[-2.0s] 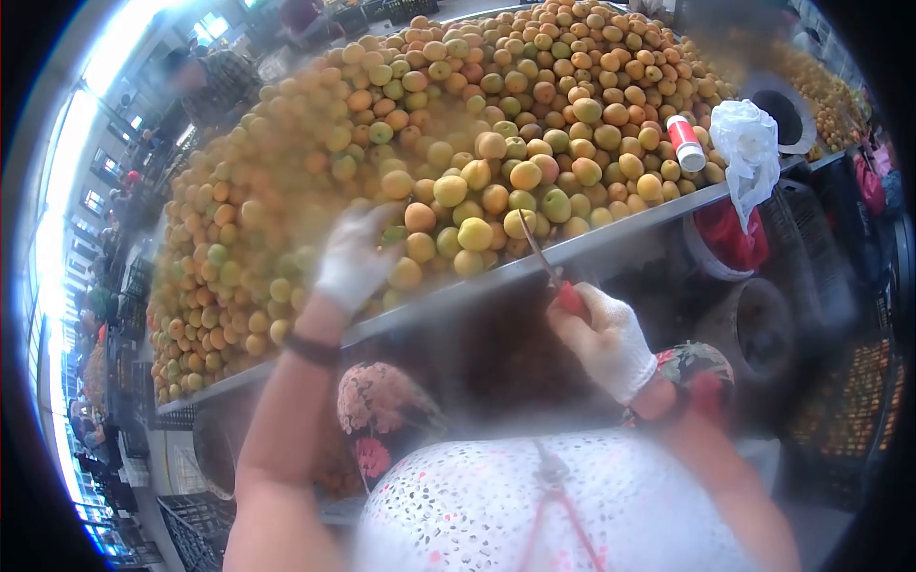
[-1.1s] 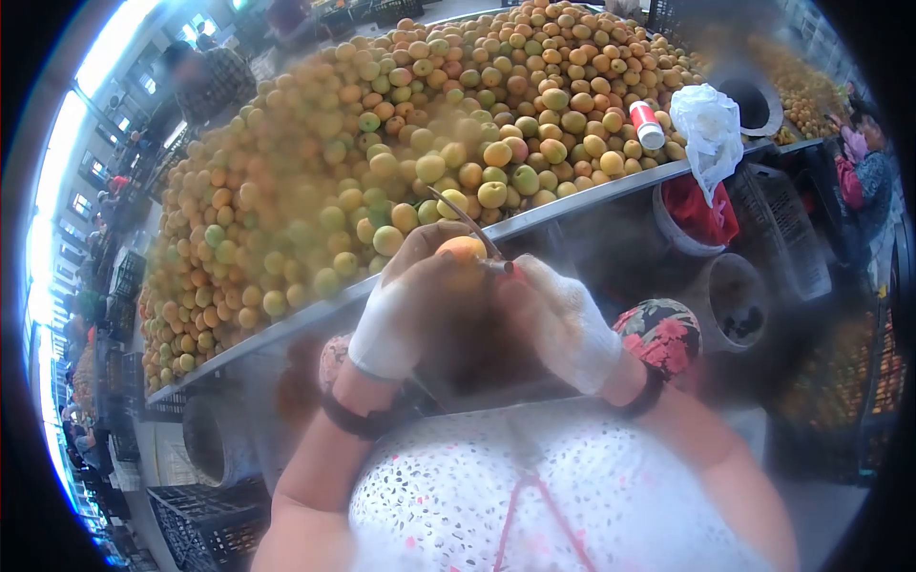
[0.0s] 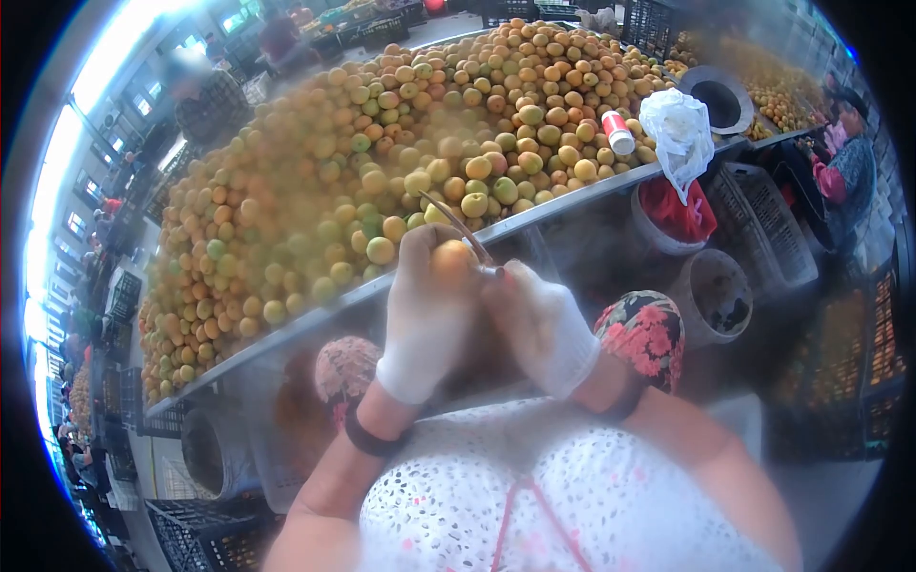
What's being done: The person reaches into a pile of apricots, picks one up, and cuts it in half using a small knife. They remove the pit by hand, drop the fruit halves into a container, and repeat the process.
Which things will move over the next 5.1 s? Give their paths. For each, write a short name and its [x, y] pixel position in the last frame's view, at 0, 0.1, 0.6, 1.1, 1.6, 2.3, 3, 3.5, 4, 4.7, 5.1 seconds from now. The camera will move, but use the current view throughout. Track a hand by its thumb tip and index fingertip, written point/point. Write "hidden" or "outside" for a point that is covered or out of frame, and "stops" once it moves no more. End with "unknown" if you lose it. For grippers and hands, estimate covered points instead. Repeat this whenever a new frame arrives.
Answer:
red-handled curved pitting knife: [490, 269] [490, 268] [464, 256] [472, 292] [485, 281] [484, 273] [495, 276] [488, 279] [541, 241] [458, 282] [510, 204]
orange-blushed apricot: [454, 262] [454, 260] [426, 254] [409, 262] [443, 248] [450, 237] [464, 239] [450, 248] [505, 295] [478, 293] [465, 292]
left hand: [464, 308]/[454, 237] [462, 306]/[454, 237] [441, 291]/[441, 234] [431, 278]/[421, 236] [430, 240]/[463, 224] [421, 233]/[483, 239] [448, 235]/[478, 242] [409, 233]/[468, 247] [519, 315]/[503, 248] [415, 260]/[476, 282] [401, 272]/[448, 272]
right hand: [488, 293]/[493, 293] [482, 288]/[485, 287] [470, 271]/[473, 322] [473, 319]/[473, 321] [487, 316]/[483, 307] [482, 302]/[484, 287] [488, 303]/[495, 291] [486, 312]/[497, 304] [515, 274]/[517, 259] [445, 312]/[453, 298] [490, 234]/[477, 245]

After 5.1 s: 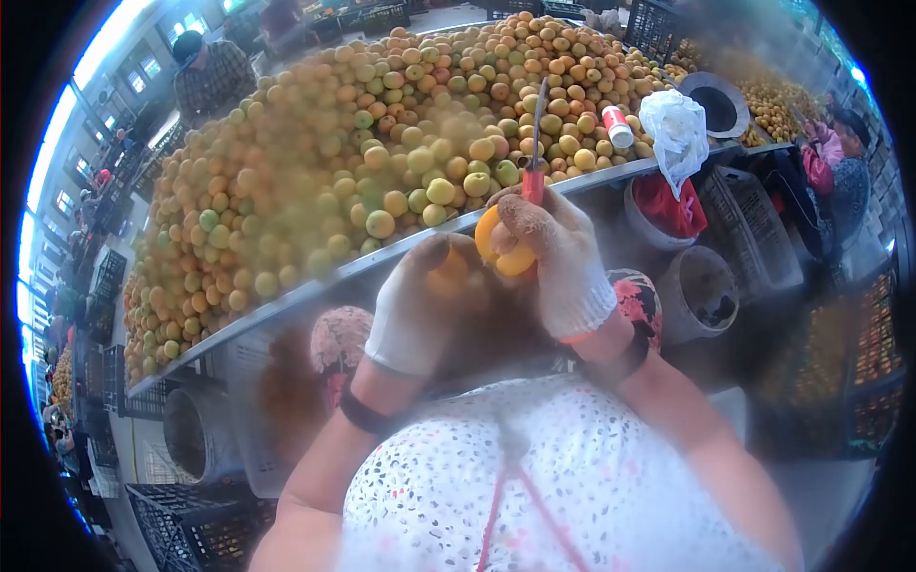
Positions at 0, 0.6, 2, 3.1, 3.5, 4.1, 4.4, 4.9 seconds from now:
red-handled curved pitting knife: [534, 169] [477, 207] [552, 235] [672, 289] [642, 283] [585, 250] [589, 243] [592, 232]
orange-blushed apricot: [484, 252] [472, 292] [499, 313] [471, 289] [464, 294] [479, 286] [476, 273] [450, 271]
left hand: [419, 230]/[463, 235] [483, 276]/[491, 262] [499, 291]/[523, 263] [491, 300]/[480, 237] [494, 318]/[494, 277] [500, 306]/[499, 253] [485, 288]/[501, 240] [501, 284]/[510, 251]
right hand: [514, 194]/[498, 207] [469, 237]/[475, 239] [529, 281]/[530, 262] [574, 261]/[566, 304] [547, 266]/[535, 302] [552, 216]/[562, 248] [546, 225]/[556, 249] [545, 215]/[552, 243]

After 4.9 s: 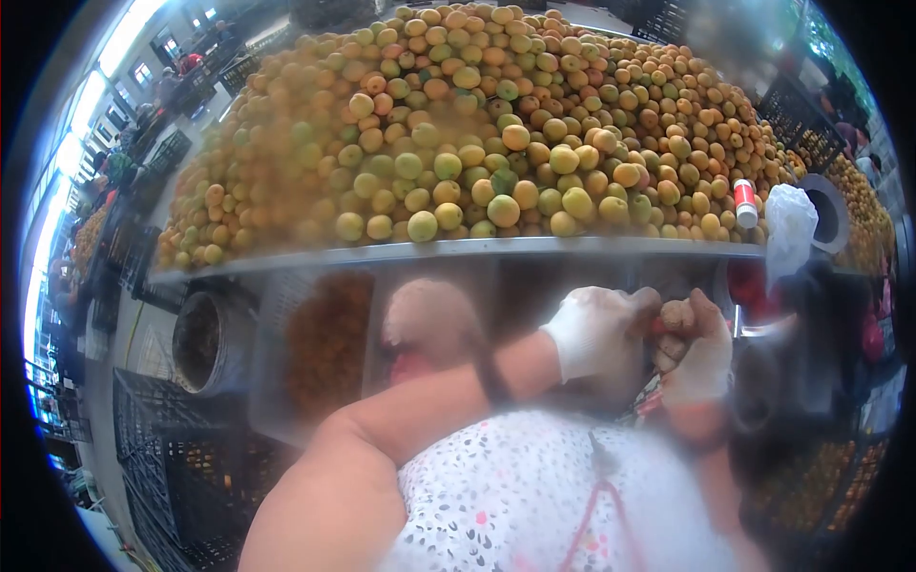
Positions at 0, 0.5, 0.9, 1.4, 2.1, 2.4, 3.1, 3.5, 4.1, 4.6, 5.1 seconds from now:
red-handled curved pitting knife: [734, 329] [760, 338] [754, 330] [726, 290] [712, 280] [716, 287] [712, 364] [725, 433] [697, 352] [662, 350] hidden
orange-blushed apricot: [601, 313] [570, 297] hidden hidden hidden hidden hidden hidden hidden hidden hidden
yellow apricot: [564, 160] [564, 160] [564, 160] [564, 160] [634, 185] [664, 239] [686, 352] [671, 449] [683, 304] [659, 314] [668, 319]
left hand: [626, 335]/[647, 307] [585, 274]/[586, 266] [275, 274]/[265, 265] [579, 160]/[574, 138] [639, 202]/[639, 170] [674, 267]/[669, 209] [688, 391]/[702, 314] [670, 492]/[724, 388] [700, 336]/[698, 256] [643, 300]/[679, 301] [656, 325]/[666, 294]
right hand: [699, 290]/[697, 323] [739, 293]/[726, 310] [726, 306]/[723, 302] [705, 288]/[693, 295] [703, 293]/[694, 296] [715, 309]/[703, 306] [701, 393]/[699, 382] [743, 445]/[691, 501] [687, 387]/[684, 372] [645, 392]/[661, 378] [647, 391]/[660, 368]

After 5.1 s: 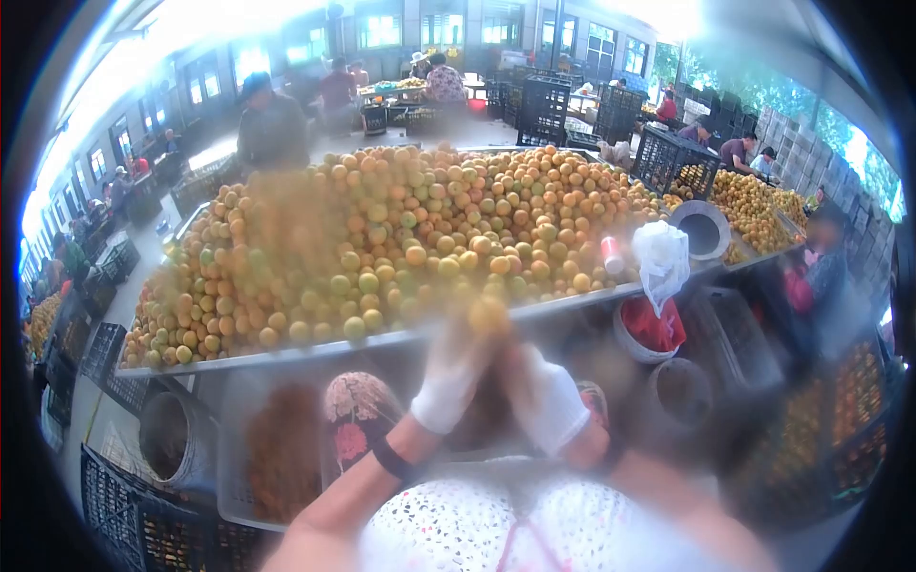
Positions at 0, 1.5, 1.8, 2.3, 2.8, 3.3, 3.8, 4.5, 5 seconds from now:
red-handled curved pitting knife: hidden [545, 311] [546, 304] [512, 306] [530, 297] [511, 315] [506, 321] [536, 314] [529, 315]
yellow apricot: [488, 316] [526, 338] [529, 347] [516, 344] [505, 341] [482, 361] [492, 379] [505, 364] [500, 359]
left hand: [470, 313]/[491, 308] [528, 349]/[528, 315] [546, 366]/[539, 310] [493, 302]/[519, 339] [474, 313]/[507, 337] [463, 327]/[480, 328] [483, 337]/[499, 352] [521, 365]/[524, 357] [520, 365]/[520, 335]
right hand: [502, 369]/[510, 357] [539, 328]/[546, 326] [537, 321]/[535, 325] [500, 329]/[520, 331] [519, 328]/[521, 325] [507, 338]/[522, 328] [506, 345]/[510, 338] [523, 343]/[521, 346] [518, 337]/[512, 332]

